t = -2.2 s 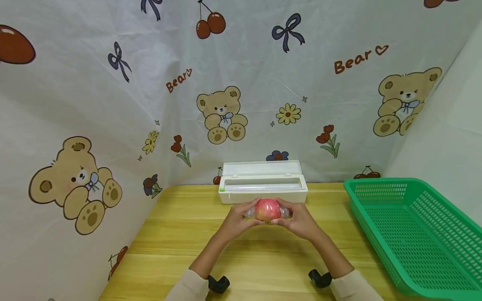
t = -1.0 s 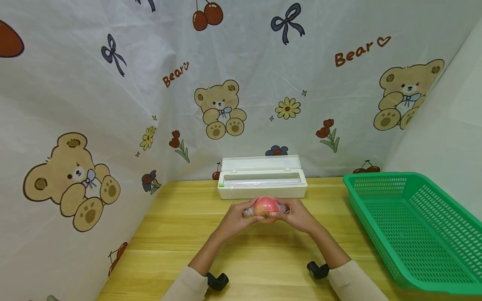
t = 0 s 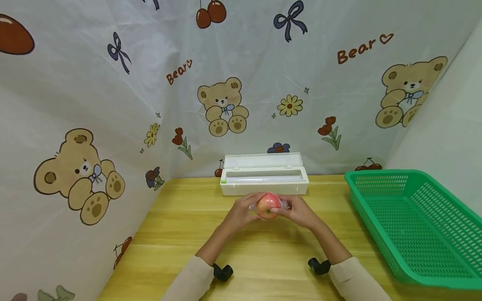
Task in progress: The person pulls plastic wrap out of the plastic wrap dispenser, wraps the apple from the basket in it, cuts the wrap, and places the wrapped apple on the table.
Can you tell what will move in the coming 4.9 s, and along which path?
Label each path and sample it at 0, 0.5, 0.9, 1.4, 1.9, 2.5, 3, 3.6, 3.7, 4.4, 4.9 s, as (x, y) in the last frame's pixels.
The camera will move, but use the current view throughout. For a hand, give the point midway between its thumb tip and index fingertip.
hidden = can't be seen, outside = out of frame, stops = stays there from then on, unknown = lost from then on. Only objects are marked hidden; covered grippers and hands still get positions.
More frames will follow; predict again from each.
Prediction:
clear plastic wrap sheet: (253, 207) (251, 203) (251, 202) (251, 201) (251, 200) (252, 199) (255, 193) stops
left hand: (269, 207) (266, 203) (266, 202) stops

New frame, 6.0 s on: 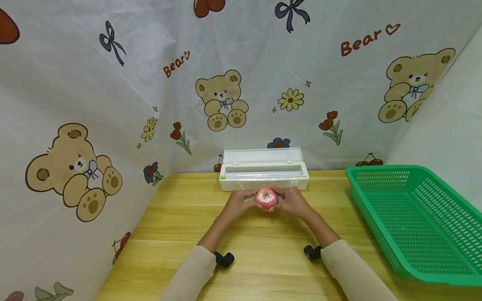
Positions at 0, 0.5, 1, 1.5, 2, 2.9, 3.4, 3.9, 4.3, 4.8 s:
clear plastic wrap sheet: (255, 188) (255, 189) (254, 188) (255, 195) (254, 196) (252, 195) (252, 195) (246, 197) stops
left hand: (264, 198) (264, 201) (265, 200) (252, 187) (230, 173) stops
right hand: (273, 200) (273, 202) (272, 202) (274, 200) (275, 200) (274, 199) (275, 197) (272, 185) (258, 180) (240, 179)

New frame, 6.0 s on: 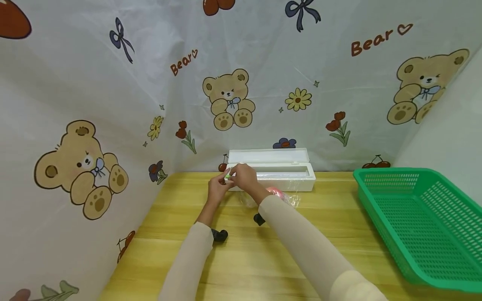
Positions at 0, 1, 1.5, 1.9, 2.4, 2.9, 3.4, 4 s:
green slide cutter: (228, 177) (236, 176) (242, 176) (245, 176) (262, 176) (268, 176) (283, 176) (294, 176)
right hand: (232, 178) (245, 177) (250, 177) (255, 176) (273, 177) (278, 177) (289, 176) (297, 176)

